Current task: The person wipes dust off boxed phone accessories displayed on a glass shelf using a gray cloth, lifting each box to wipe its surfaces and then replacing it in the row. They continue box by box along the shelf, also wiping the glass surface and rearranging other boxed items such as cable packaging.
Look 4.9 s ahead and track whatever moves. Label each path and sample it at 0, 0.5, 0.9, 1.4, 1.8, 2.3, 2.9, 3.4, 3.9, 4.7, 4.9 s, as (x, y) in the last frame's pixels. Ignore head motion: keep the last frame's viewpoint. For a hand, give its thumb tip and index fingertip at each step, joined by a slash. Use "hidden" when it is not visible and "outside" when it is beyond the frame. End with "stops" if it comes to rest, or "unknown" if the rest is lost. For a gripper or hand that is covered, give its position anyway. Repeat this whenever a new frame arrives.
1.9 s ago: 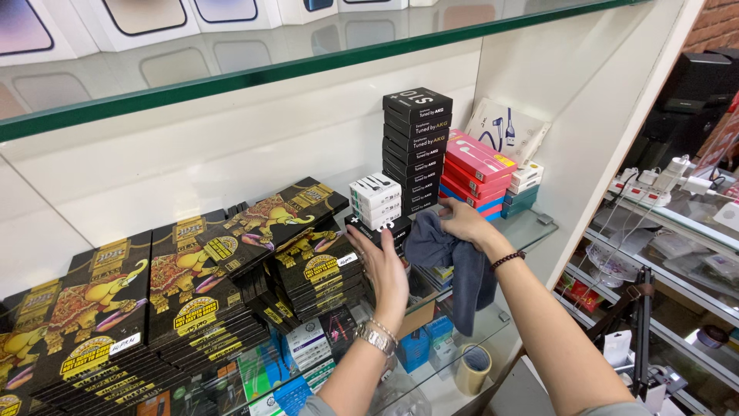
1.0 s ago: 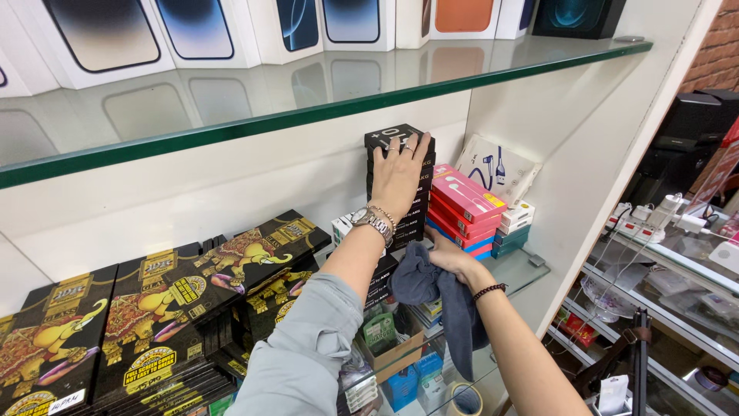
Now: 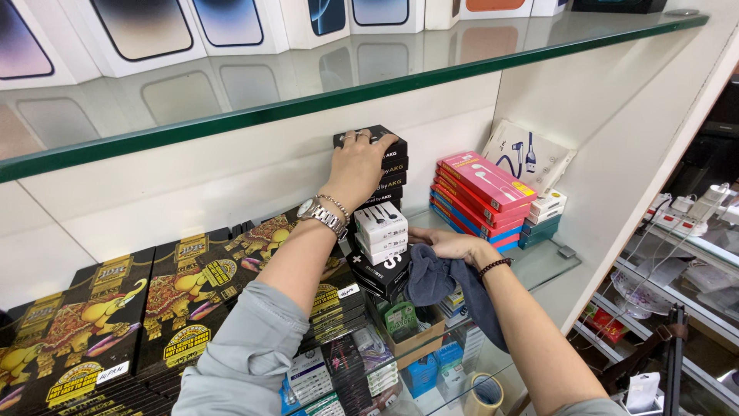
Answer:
gray cloth: (445, 281) (499, 315) (503, 302) (494, 299) (498, 299) (498, 293) (487, 312) (536, 271) (537, 257) (378, 376) (334, 371)
stack of pink and blue earphone boxes: (480, 200) (480, 200) (481, 199) (478, 200) (475, 201) (469, 203) (433, 218) (429, 225) stops
white box with blue cable picture: (527, 156) (527, 156) (527, 156) (527, 156) (527, 156) (527, 156) (527, 156) (527, 156) (512, 169) (302, 223) (269, 239)
left hand: (382, 168)/(398, 134) (448, 165)/(441, 125) (526, 229)/(524, 174) (518, 218)/(526, 175) (509, 220)/(521, 175) (471, 196)/(435, 192) (441, 242)/(409, 237) (531, 284)/(505, 231) (522, 248)/(491, 213) (287, 234)/(241, 217) (254, 232)/(204, 206)
right hand: (401, 260)/(382, 228) (493, 278)/(482, 261) (488, 253)/(493, 245) (490, 249)/(507, 230) (486, 246)/(495, 226) (481, 249)/(482, 228) (446, 269)/(439, 248) (538, 217)/(542, 194) (540, 209)/(542, 172) (346, 318)/(331, 255) (311, 310)/(291, 268)

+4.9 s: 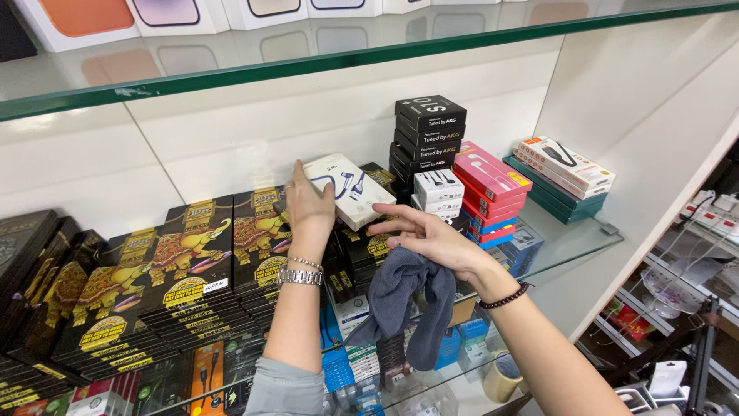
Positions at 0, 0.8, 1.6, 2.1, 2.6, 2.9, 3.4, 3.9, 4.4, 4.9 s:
gray cloth: (410, 295) (572, 258) (569, 263) (622, 312) (553, 309) (434, 294) (317, 296) (434, 266) (576, 226) (556, 197)
white and orange cable box: (565, 162) (565, 162) (573, 149) (584, 175) (547, 157) (368, 153) (227, 192) (240, 204) stops
white and orange cable box: (561, 177) (561, 177) (567, 163) (587, 205) (506, 166) (365, 185) (255, 220) (250, 224) stops
teal and purple cable box: (555, 187) (555, 187) (564, 171) (569, 205) (490, 167) (331, 172) (258, 242) stops
stack of teal cable boxes: (553, 201) (553, 201) (558, 178) (570, 218) (478, 167) (319, 167) (257, 255) (259, 263) stops
left hand: (332, 180)/(291, 154) (594, 172)/(550, 173) (613, 127)/(519, 176) (603, 184)/(543, 180) (549, 221)/(473, 177) (381, 193)/(323, 180) (213, 206)/(217, 189) (331, 212)/(291, 172) (550, 261)/(537, 219) (570, 269)/(537, 217)
right hand: (393, 241)/(373, 208) (585, 202)/(611, 192) (581, 220)/(596, 193) (657, 240)/(625, 233) (594, 225)/(560, 209) (425, 190)/(400, 199) (256, 199)/(263, 214) (416, 178)/(400, 201) (551, 178)/(571, 153) (522, 193)/(522, 173)

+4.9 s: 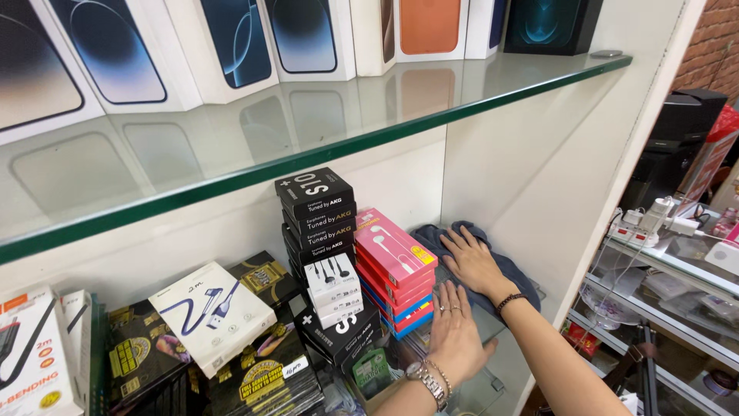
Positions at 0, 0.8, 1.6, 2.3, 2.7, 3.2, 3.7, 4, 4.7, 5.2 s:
gray cloth: (473, 254) (488, 262) (482, 328) (487, 281) (484, 290) outside outside outside outside outside
white and orange cable box: (25, 356) (25, 356) (25, 356) (25, 356) (25, 356) (25, 356) (30, 361) (16, 365) outside (430, 343)
white and orange cable box: (74, 352) (74, 352) (74, 352) (74, 352) (74, 352) (74, 352) (98, 375) (89, 380) (37, 328) (448, 363)
teal and purple cable box: (97, 358) (97, 358) (97, 358) (97, 358) (97, 358) (97, 358) (96, 412) outside outside (394, 328)
stack of teal cable boxes: (102, 381) (102, 381) (102, 381) (102, 381) (102, 381) (102, 381) outside outside outside (385, 334)
left hand: (498, 341)/(456, 283) (499, 349)/(486, 273) (477, 382)/(479, 300) (461, 384)/(443, 304) (447, 358)/(427, 299) (367, 382)/(368, 355) outside outside outside (393, 400)/(384, 317)
right hand: (438, 255)/(436, 230) (442, 282)/(430, 257) (483, 335)/(483, 313) (454, 282)/(455, 259) (442, 285)/(441, 263) (430, 340)/(437, 352) (103, 384)/(154, 378) (6, 413)/(57, 408) outside/(30, 415) outside/(402, 406)

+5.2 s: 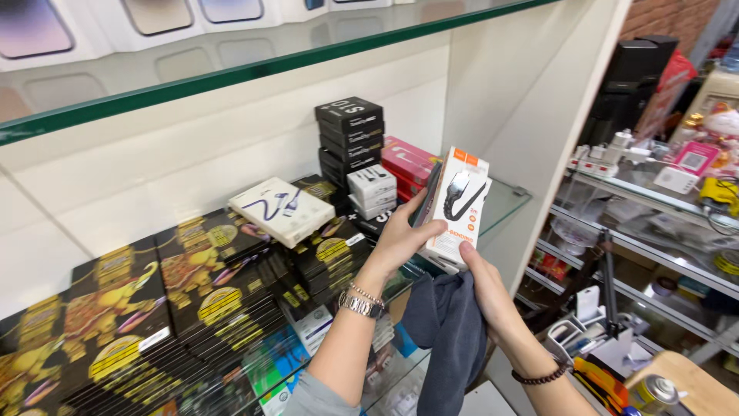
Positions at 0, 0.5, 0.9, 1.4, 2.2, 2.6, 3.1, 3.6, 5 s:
gray cloth: (448, 329) (462, 309) (474, 312) (508, 296) (525, 310) (476, 289) (525, 281) (464, 260) (525, 212)
white and orange cable box: (458, 206) (462, 211) (452, 212) (462, 221) (455, 199) (469, 177) (515, 204) (453, 172) (512, 230)
white and orange cable box: (471, 220) (480, 218) (474, 220) (468, 235) (471, 215) (483, 189) (544, 187) (448, 220) (448, 220)
teal and purple cable box: (430, 202) (493, 224) (475, 244) (494, 238) (523, 238) (490, 208) (476, 231) stops
stack of teal cable boxes: (421, 210) (437, 252) (437, 264) (435, 261) (436, 249) stops
left hand: (446, 224)/(427, 186) (452, 218)/(448, 198) (440, 218)/(447, 206) (458, 226)/(451, 197) (461, 240)/(443, 198) (466, 218)/(444, 176) (516, 250)/(477, 189) (451, 217)/(424, 161) (507, 253)/(498, 241)
right hand: (468, 245)/(442, 247) (485, 246)/(469, 252) (476, 254)/(463, 264) (497, 234)/(492, 247) (525, 241)/(512, 249) (457, 223)/(471, 240) (516, 218)/(520, 201) (460, 195)/(475, 210) (524, 187)/(526, 180)

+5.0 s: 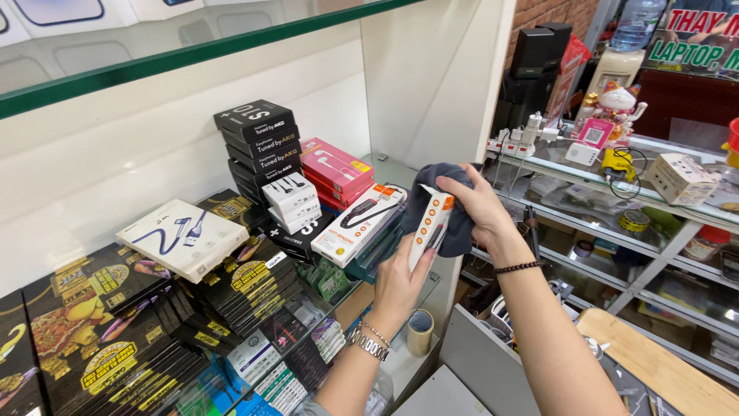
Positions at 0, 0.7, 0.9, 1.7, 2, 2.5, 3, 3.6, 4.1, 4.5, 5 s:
gray cloth: (445, 206) (456, 220) (444, 272) (441, 197) (451, 193) (468, 215) (458, 205) (442, 260) (446, 280) (457, 204) (445, 183)
white and orange cable box: (430, 228) (371, 171) (420, 170) (375, 157) stops
white and orange cable box: (360, 222) (360, 222) (360, 222) (361, 204) (372, 188) (415, 227) (419, 257) (401, 212) (396, 195) (429, 154) (387, 157)
left hand: (430, 250)/(422, 238) (369, 181)/(366, 165) (405, 171)/(405, 160) (379, 226)/(365, 199) (389, 212)/(361, 172) (418, 221)/(415, 200) (428, 252)/(422, 245) (405, 209)/(397, 192) (377, 184)/(369, 167) (402, 214)/(392, 195) (396, 231)/(393, 214)
right hand: (440, 180)/(443, 173) (421, 235)/(434, 225) (462, 224)/(457, 213) (408, 150)/(440, 166) (450, 153)/(460, 154) (432, 221)/(452, 199) (456, 183)/(465, 176) (430, 242)/(442, 226) (449, 256)/(455, 242) (450, 162)/(469, 155) (420, 137)/(448, 141)

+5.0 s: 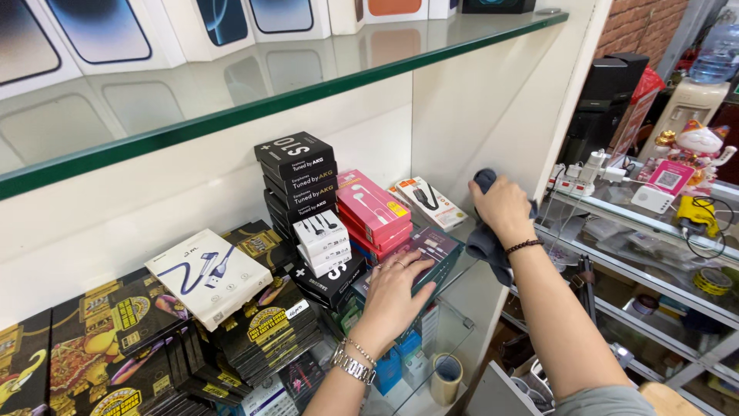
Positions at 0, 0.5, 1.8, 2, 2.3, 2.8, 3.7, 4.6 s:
gray cloth: (491, 231) (430, 274) (425, 273) (423, 271) (426, 269) (423, 270) (476, 299) (418, 261)
white and orange cable box: (430, 202) (430, 202) (425, 194) (422, 195) (427, 191) (429, 189) (429, 229) (429, 229)
teal and purple cable box: (421, 257) hidden hidden hidden hidden hidden (419, 264) (389, 305)
left hand: (431, 286)/(429, 265) (437, 281)/(415, 229) (418, 276)/(396, 240) (418, 276)/(396, 242) (419, 276)/(398, 242) (418, 278)/(399, 242) (421, 297)/(389, 248) (382, 294)/(389, 277)
right hand: (465, 179)/(497, 184) (454, 206)/(442, 230) (423, 218)/(422, 185) (423, 215)/(415, 184) (423, 209)/(422, 182) (424, 186)/(430, 162) (486, 289)/(506, 266) (405, 265)/(433, 245)

